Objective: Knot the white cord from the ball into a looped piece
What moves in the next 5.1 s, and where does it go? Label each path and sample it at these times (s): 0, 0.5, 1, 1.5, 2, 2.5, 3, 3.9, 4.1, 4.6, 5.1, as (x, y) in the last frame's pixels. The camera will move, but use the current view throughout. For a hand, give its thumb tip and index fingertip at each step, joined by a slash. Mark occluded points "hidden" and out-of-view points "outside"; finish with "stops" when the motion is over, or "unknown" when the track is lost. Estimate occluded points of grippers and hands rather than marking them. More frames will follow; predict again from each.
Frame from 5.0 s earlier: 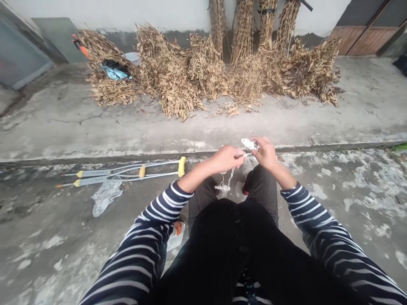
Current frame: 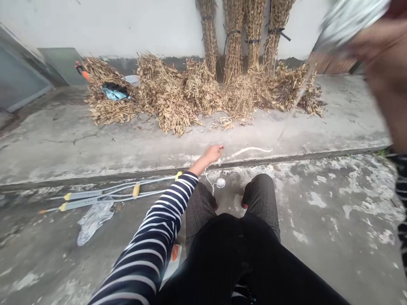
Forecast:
white looped cord bundle: hidden (245, 120) (246, 138) (235, 163) (253, 152) (254, 155) (246, 161) (262, 136) (250, 137) (253, 128) (240, 160)
left hand: (223, 151)/(226, 149) (246, 131)/(249, 134) (244, 171)/(245, 176) (235, 145)/(230, 153) (232, 166)/(234, 166) (246, 170)/(245, 176) (236, 171)/(233, 176) (239, 179)/(236, 187) (240, 161)/(240, 152) (244, 155)/(246, 161) (230, 152)/(231, 159)

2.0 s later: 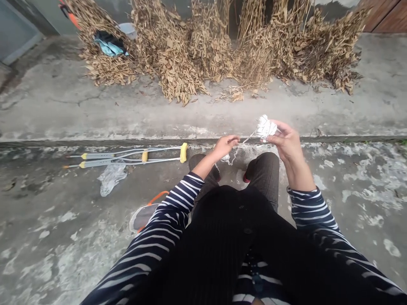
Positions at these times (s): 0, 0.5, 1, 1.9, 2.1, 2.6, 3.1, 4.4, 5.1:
white looped cord bundle: (266, 128) (265, 131) (256, 138) (280, 109) (266, 107) (270, 97) (249, 136) (264, 115) (258, 133)
left hand: (239, 142)/(241, 142) (254, 147)/(252, 153) (243, 146)/(240, 152) (245, 155)/(241, 163) (249, 137)/(250, 127) (255, 130)/(255, 137) (239, 124)/(240, 133) (249, 135)/(245, 143) (247, 149)/(245, 153)
right hand: (261, 138)/(266, 124) (264, 139)/(267, 125) (259, 144)/(255, 134) (277, 118)/(281, 102) (263, 118)/(268, 100) (267, 108)/(270, 90) (257, 141)/(247, 134) (266, 122)/(263, 114) (257, 140)/(259, 125)

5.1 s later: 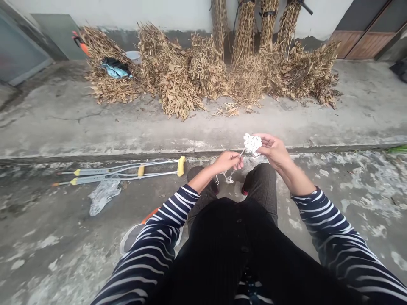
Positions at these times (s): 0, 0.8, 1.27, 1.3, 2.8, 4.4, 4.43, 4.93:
white looped cord bundle: (252, 144) (245, 149) (254, 156) (254, 158) (252, 144) (357, 63) (362, 60) hidden
left hand: (243, 159)/(242, 164) (247, 153)/(244, 144) (241, 148)/(238, 152) (240, 147)/(238, 151) (246, 169)/(249, 162) (204, 141)/(200, 148) (203, 136)/(200, 142) (218, 128)/(222, 128)
right hand: (252, 151)/(253, 137) (247, 156)/(245, 142) (254, 161)/(253, 146) (255, 163)/(253, 147) (256, 149)/(251, 143) unknown

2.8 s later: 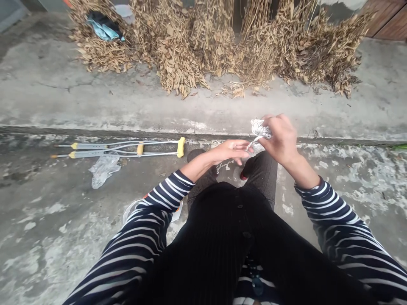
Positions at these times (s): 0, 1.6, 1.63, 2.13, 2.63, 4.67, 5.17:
white looped cord bundle: (260, 130) outside outside hidden hidden outside (289, 93)
left hand: (250, 156)/(254, 148) (207, 122)/(203, 130) (206, 117)/(202, 124) (222, 109)/(226, 110) (223, 118)/(227, 114) (244, 90)/(240, 98) (274, 119)/(276, 117)

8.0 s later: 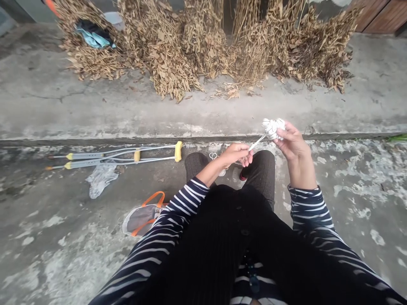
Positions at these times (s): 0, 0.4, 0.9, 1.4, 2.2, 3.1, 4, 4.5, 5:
white looped cord bundle: (273, 129) (286, 116) (255, 130) (256, 126) (255, 121) (244, 114) hidden hidden (372, 15)
left hand: (251, 154)/(251, 156) (234, 153)/(234, 154) (251, 138)/(253, 136) (245, 141)/(247, 144) (237, 151)/(238, 157) (248, 123)/(247, 127) (217, 144)/(219, 147) (205, 32)/(226, 49) (209, 131)/(210, 131)
right hand: (272, 131)/(273, 123) (281, 126)/(278, 115) (255, 133)/(253, 123) (258, 130)/(258, 121) (254, 126)/(253, 118) (239, 125)/(244, 108) unknown

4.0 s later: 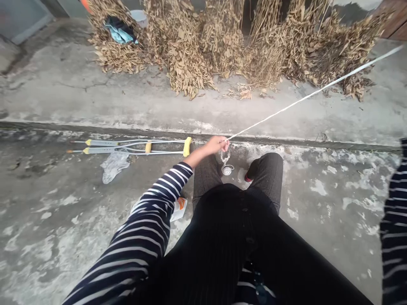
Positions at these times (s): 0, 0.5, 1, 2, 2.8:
white looped cord bundle: hidden hidden outside (247, 138) (251, 148)
left hand: (228, 142)/(229, 146) (231, 31)/(249, 49) (221, 128)/(222, 129) (242, 125)/(241, 135) (235, 140)/(234, 144)

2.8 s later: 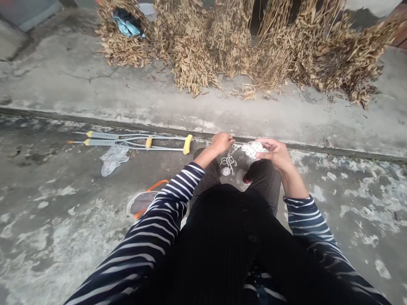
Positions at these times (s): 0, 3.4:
white looped cord bundle: (252, 150) (259, 136)
right hand: (254, 156)/(257, 143) (265, 132)/(267, 123)

